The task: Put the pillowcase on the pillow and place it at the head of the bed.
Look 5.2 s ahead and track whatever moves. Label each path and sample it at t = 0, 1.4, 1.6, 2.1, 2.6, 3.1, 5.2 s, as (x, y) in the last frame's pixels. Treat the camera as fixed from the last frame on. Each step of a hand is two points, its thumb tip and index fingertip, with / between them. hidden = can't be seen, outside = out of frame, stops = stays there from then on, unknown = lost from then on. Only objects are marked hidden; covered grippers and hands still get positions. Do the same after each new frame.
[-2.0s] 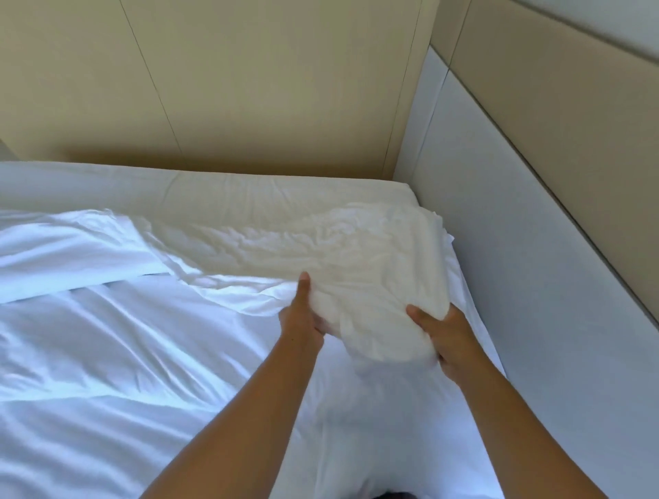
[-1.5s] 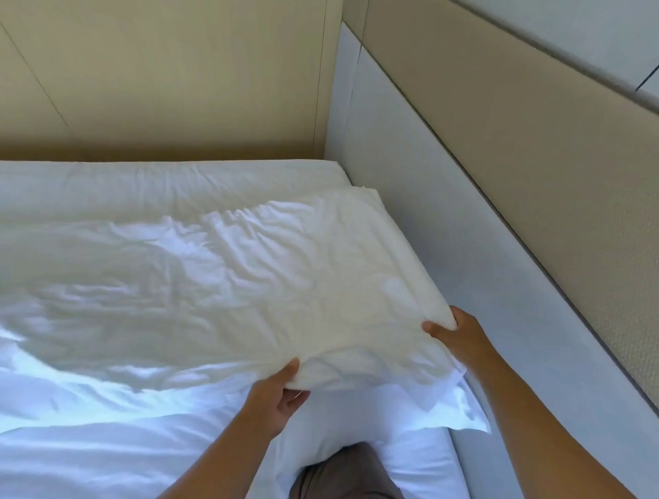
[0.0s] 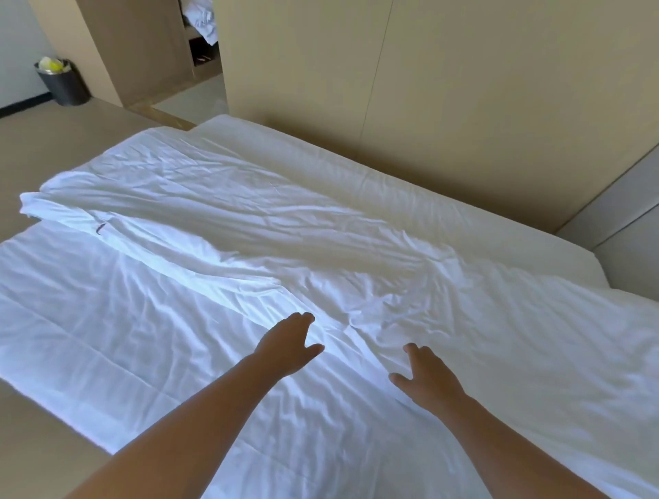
white quilt: (360, 283) (411, 302) (435, 316) (514, 344) (588, 368) (609, 385) (575, 345)
left hand: (322, 343)/(312, 317) (397, 340)/(379, 315) (461, 348)/(452, 323) (520, 416)/(510, 386) (644, 363)/(646, 335) (652, 358)/(649, 336) outside/(647, 296)
right hand: (390, 372)/(405, 348) (448, 374)/(452, 376) (542, 384)/(555, 376) (640, 455)/outside (651, 465)/outside (651, 457)/outside outside/(643, 327)

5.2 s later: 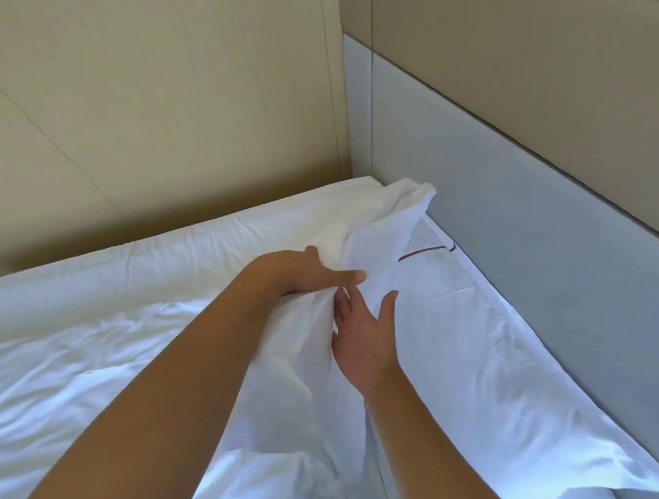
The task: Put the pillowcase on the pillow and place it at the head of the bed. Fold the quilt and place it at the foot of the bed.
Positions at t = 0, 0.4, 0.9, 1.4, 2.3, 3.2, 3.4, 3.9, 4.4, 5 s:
white quilt: (278, 370) (228, 362) (119, 428) (134, 434) (195, 393) (167, 403) (172, 393) (137, 417) (55, 449) (55, 449)
left hand: (373, 271)/(325, 251) (309, 355)/(285, 304) (140, 424)/(111, 370) (127, 474)/(105, 463) (194, 334)/(182, 312) (154, 440)/(127, 416) (159, 427)/(133, 407) (162, 433)/(136, 413) outside unknown
right hand: (385, 285)/(342, 282) (351, 246)/(364, 264) (156, 301)/(167, 279) (125, 415)/(136, 377) (177, 466)/(188, 427) (216, 337)/(225, 306) (216, 331)/(223, 301) (209, 388)/(228, 344) outside/(216, 498) outside

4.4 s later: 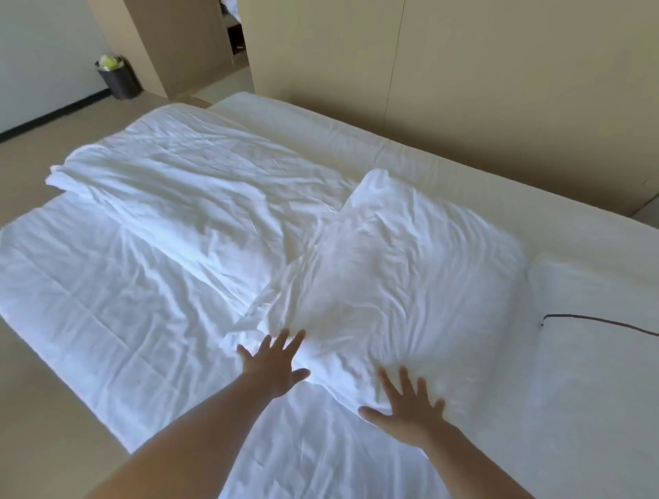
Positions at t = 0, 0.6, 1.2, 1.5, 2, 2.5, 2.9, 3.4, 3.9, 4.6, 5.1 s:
white quilt: (299, 247) (299, 247) (299, 247) (299, 247) (176, 174) (194, 197) (179, 187) (263, 199) (305, 247) (305, 246) (312, 248)
left hand: (308, 368)/(301, 327) outside outside outside (35, 163)/(39, 184) (74, 167)/(95, 171) (53, 124)/(67, 130) (131, 117)/(144, 88) (194, 248)/(219, 232) (196, 215)/(205, 195) (207, 181)/(222, 174)
right hand: (355, 405)/(381, 365) (60, 345)/(107, 306) outside outside (44, 158)/(70, 146) (87, 185)/(105, 170) (63, 148)/(86, 142) (129, 142)/(140, 130) (208, 270)/(215, 272) (212, 216)/(239, 209) (215, 199)/(245, 213)

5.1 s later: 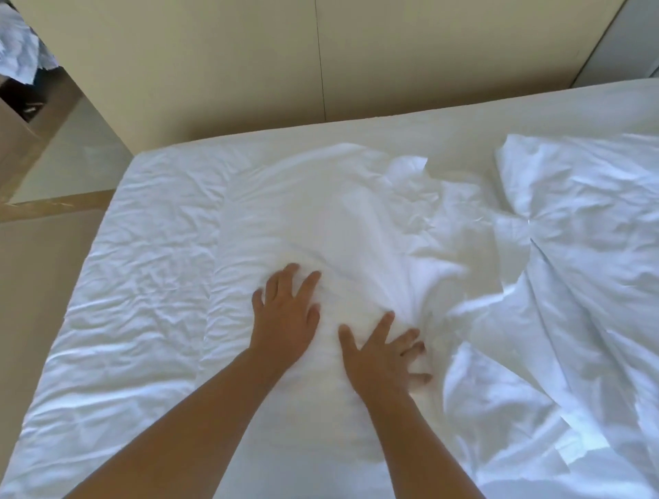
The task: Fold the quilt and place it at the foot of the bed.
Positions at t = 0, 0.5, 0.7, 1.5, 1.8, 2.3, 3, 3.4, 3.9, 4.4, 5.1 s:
white quilt: (443, 288) (437, 315) (451, 326) (440, 307) (450, 299) (451, 299) (451, 299) (451, 299) (451, 299) (417, 304) (391, 318)
left hand: (318, 307)/(314, 281) (366, 237)/(374, 209) (367, 236)/(371, 209) (312, 352)/(302, 303) outside/(282, 459) outside outside outside (100, 172)/(150, 165) (260, 190)/(281, 169) (279, 196)/(268, 197)
right hand: (345, 325)/(392, 310) (369, 334)/(406, 322) (373, 331)/(408, 320) (355, 354)/(398, 335) (300, 480)/(373, 431) outside outside outside/(46, 348) (32, 318)/(76, 364) (259, 391)/(282, 488) (284, 404)/(300, 481)

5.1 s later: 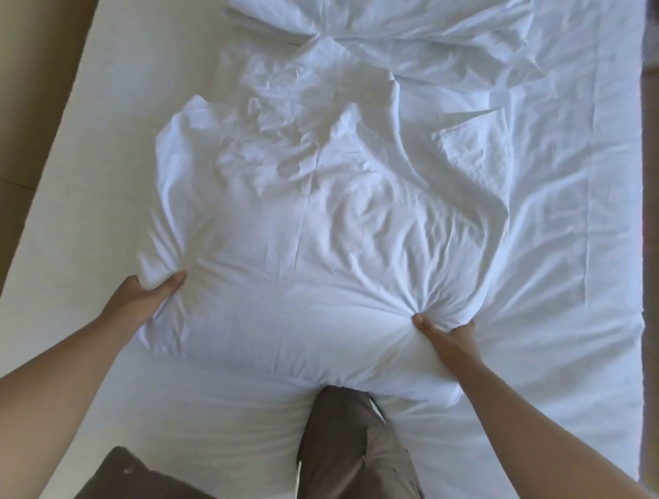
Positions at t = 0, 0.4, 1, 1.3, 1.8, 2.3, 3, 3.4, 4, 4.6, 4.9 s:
white quilt: (340, 206) (339, 198) (335, 180) (333, 124) (342, 80) (363, 76) outside outside outside outside outside
left hand: (186, 270)/(165, 288) (181, 283)/(176, 296) (127, 255)/(120, 242) (37, 138)/(53, 106) (103, 60)/outside outside outside outside outside outside outside
right hand: (413, 317)/(458, 318) (423, 326)/(444, 333) (434, 336)/(456, 344) (517, 250)/(594, 212) (499, 98)/(652, 58) (512, 17)/(564, 22) outside outside outside outside outside

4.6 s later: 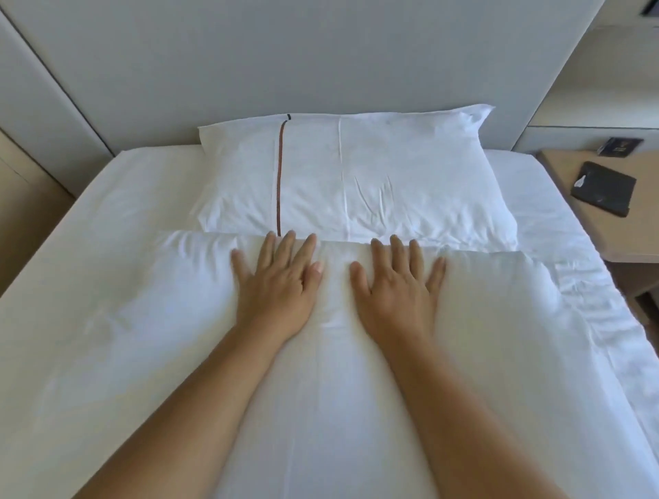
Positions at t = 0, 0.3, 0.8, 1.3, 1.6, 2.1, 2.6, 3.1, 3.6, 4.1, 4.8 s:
white quilt: (335, 365) (334, 343) (337, 383) (338, 388) (336, 371) (340, 421) (310, 487) stops
left hand: (315, 260)/(309, 231) (326, 265)/(318, 245) (322, 292)/(313, 260) (221, 306)/(201, 277) (223, 299)/(201, 271) (198, 359)/(183, 326) outside unknown
right hand: (356, 266)/(377, 240) (352, 267)/(370, 251) (352, 293)/(369, 263) (442, 292)/(473, 267) (444, 282)/(472, 263) (443, 354)/(499, 316) outside unknown

